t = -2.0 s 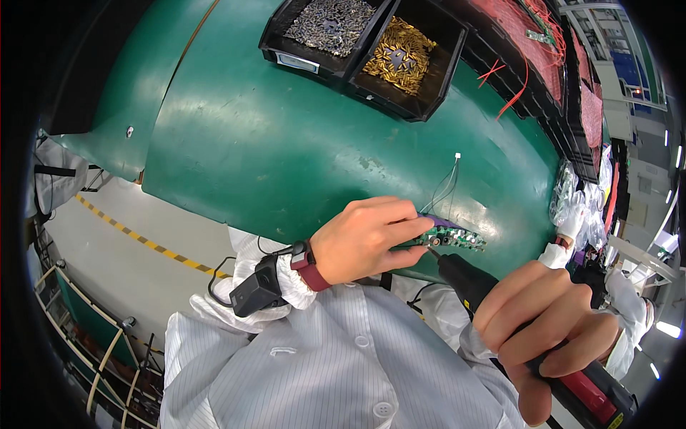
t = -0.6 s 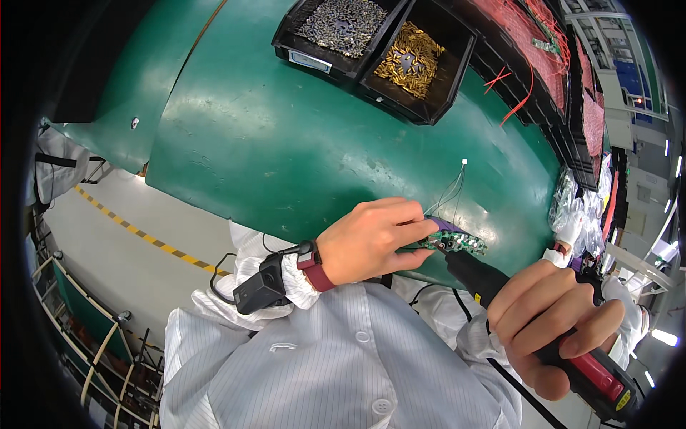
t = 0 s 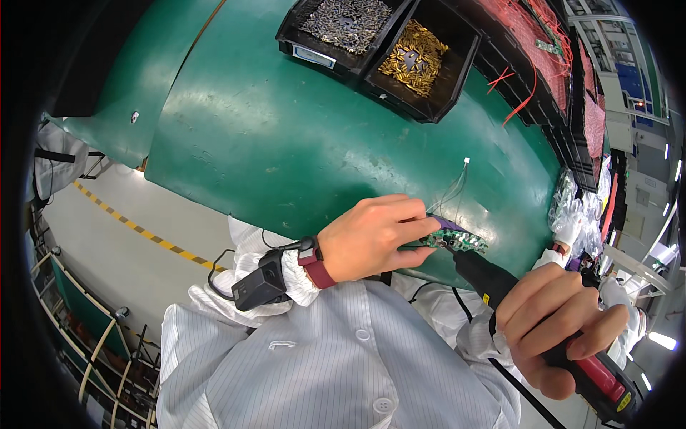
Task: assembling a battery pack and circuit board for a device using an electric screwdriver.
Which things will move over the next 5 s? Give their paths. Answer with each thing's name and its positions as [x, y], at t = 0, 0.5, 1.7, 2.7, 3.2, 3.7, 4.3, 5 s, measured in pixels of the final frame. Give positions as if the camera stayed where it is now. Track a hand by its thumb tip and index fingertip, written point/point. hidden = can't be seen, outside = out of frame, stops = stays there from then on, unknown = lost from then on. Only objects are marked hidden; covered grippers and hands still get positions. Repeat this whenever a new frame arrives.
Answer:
black and red electric screwdriver: [541, 327] [542, 325] [549, 299] [538, 323] [546, 320] [544, 318] [546, 320] [522, 246]
left hand: [423, 248]/[437, 230] [423, 247]/[438, 229] [425, 248]/[443, 228] [425, 246]/[443, 229] [424, 245]/[441, 229] [423, 243]/[440, 226] [422, 239]/[438, 224] [413, 237]/[425, 218]
right hand: [545, 409]/[578, 344] [543, 404]/[579, 343] [536, 388]/[579, 327] [528, 397]/[571, 339] [533, 394]/[566, 336] [520, 383]/[553, 350] [535, 376]/[575, 329] [506, 241]/[514, 233]

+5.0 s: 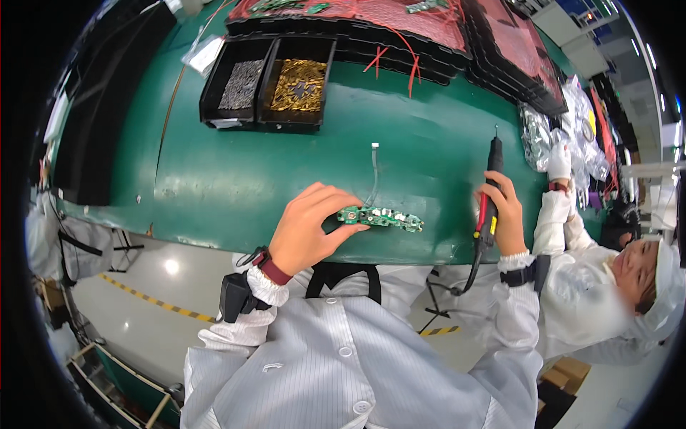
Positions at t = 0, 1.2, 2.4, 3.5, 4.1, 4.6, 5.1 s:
black and red electric screwdriver: [490, 195] [481, 184] stops
right hand: [483, 202]/[483, 189] [437, 222]/[440, 212] [435, 218]/[428, 208] [426, 222]/[427, 213] [424, 222]/[431, 215] [427, 221]/[428, 214] [431, 217]/[429, 213]

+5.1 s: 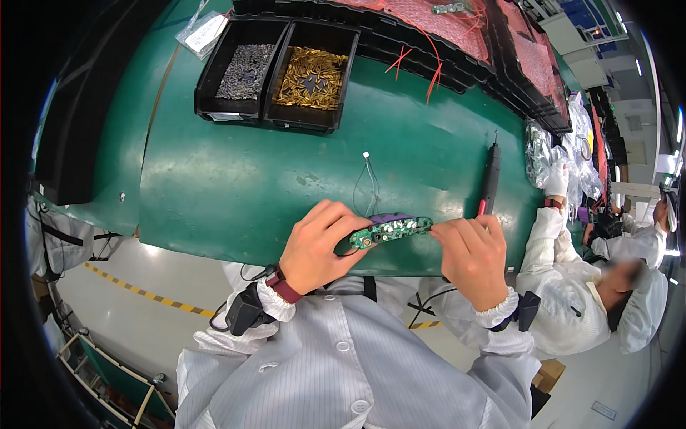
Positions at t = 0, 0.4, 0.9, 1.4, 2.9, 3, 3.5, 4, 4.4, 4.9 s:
small green circuit board with red wire: [449, 9] [449, 9] [449, 9] [449, 18] [435, 248] [436, 243] [485, 213] [564, 160] [462, 178] [451, 157]
left hand: [366, 243]/[367, 223] [368, 242]/[368, 224] [368, 244]/[367, 226] [318, 278]/[312, 224] [441, 273]/[454, 239] [446, 269]/[455, 237] [462, 214]/[493, 205] [541, 167]/[564, 146] [444, 188]/[459, 161] [377, 236]/[386, 187]
right hand: [441, 233]/[440, 230] [447, 234]/[439, 228] [480, 184]/[488, 162] [460, 19]/[453, 10] [443, 288]/[419, 234] [444, 278]/[421, 225] [486, 234]/[495, 193] [534, 191]/[552, 139] [474, 199]/[476, 172] [460, 180]/[467, 162]

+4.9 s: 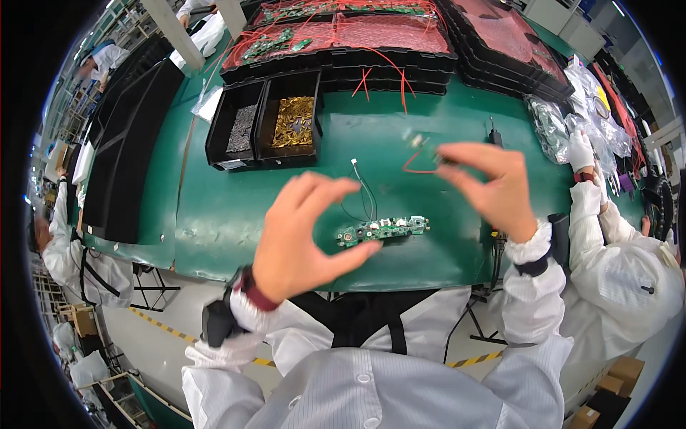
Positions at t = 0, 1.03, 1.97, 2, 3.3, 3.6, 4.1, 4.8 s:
purple battery pack with green circuit board: [383, 231] [384, 181] [394, 179] [394, 179] [392, 180] [389, 177] stops
small green circuit board with red wire: [427, 148] [399, 161] [388, 158] [389, 157] [395, 167] stops
left hand: [364, 245]/[357, 192] [363, 194]/[372, 153] [374, 188]/[383, 153] [373, 187]/[383, 152] [373, 185]/[382, 159] [366, 173]/[378, 160] [361, 174]/[374, 161] [364, 172]/[372, 158]
right hand: [447, 170]/[446, 148] [430, 191]/[424, 170] [434, 176]/[431, 162] [436, 173]/[433, 160] [443, 193]/[433, 167] [445, 193]/[436, 171] [441, 196]/[438, 175] [447, 189]/[441, 175]

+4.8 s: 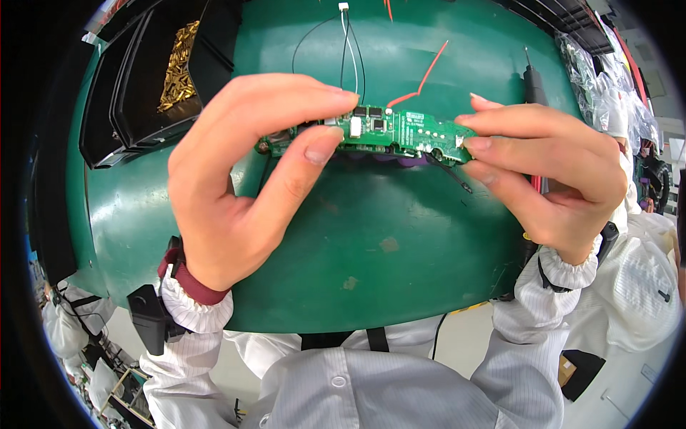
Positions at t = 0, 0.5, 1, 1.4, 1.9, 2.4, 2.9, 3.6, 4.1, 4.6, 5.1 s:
purple battery pack with green circuit board: [364, 147] [370, 149] [364, 152] [363, 153] [349, 162] [349, 203] stops
black and red electric screwdriver: [537, 166] [537, 166] [537, 166] [537, 166] [537, 166] [537, 166] [541, 227] hidden hidden hidden hidden
small green circuit board with red wire: [401, 131] [399, 134] [395, 104] [390, 107] [378, 141] [382, 192] stops
left hand: [314, 138]/[330, 105] [337, 184]/[333, 98] [323, 142]/[296, 67] [325, 147]/[297, 67] [310, 173]/[284, 100] [128, 106]/[131, 78] [152, 84]/[153, 84] [160, 91]/[161, 70] [301, 273]/[257, 237] [262, 261]/[197, 220] [273, 257]/[207, 216]
right hand: [478, 168]/[480, 147] [485, 162]/[480, 144] [480, 136]/[466, 113] [466, 153]/[464, 122] [460, 178]/[462, 167] [560, 161]/[543, 123] [555, 185]/[567, 175] unknown

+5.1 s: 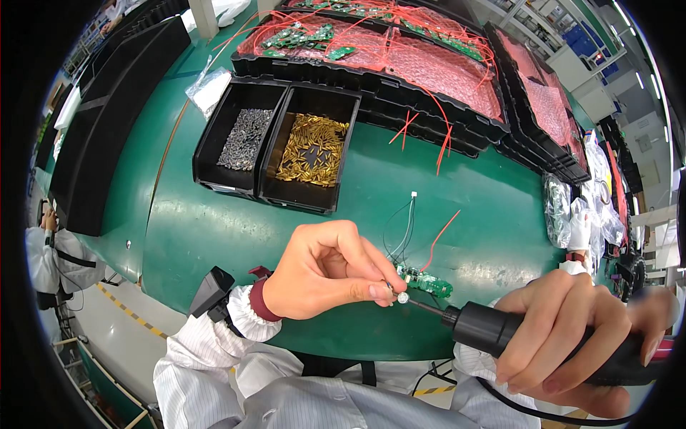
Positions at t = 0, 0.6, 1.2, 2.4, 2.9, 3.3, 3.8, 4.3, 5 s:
purple battery pack with green circuit board: [416, 282] [416, 282] [416, 282] [399, 277] [400, 278] [402, 279] [410, 280] stops
black and red electric screwdriver: [557, 343] [542, 360] [544, 295] [531, 297] [516, 300] [511, 307] [541, 327] [548, 325] [536, 324]
left hand: [385, 296]/[361, 275] [382, 286]/[361, 270] [377, 265]/[367, 257] [377, 272]/[385, 264] [379, 272]/[386, 263] [380, 274]/[387, 263] [384, 286]/[388, 273] [384, 296]/[382, 281] [384, 287]/[385, 277]
right hand: [600, 413]/[639, 336] outside/[619, 380] [600, 379]/[654, 230] [581, 398]/[587, 241] [542, 417]/[569, 279] [537, 404]/[537, 281] [588, 418]/[667, 298] unknown

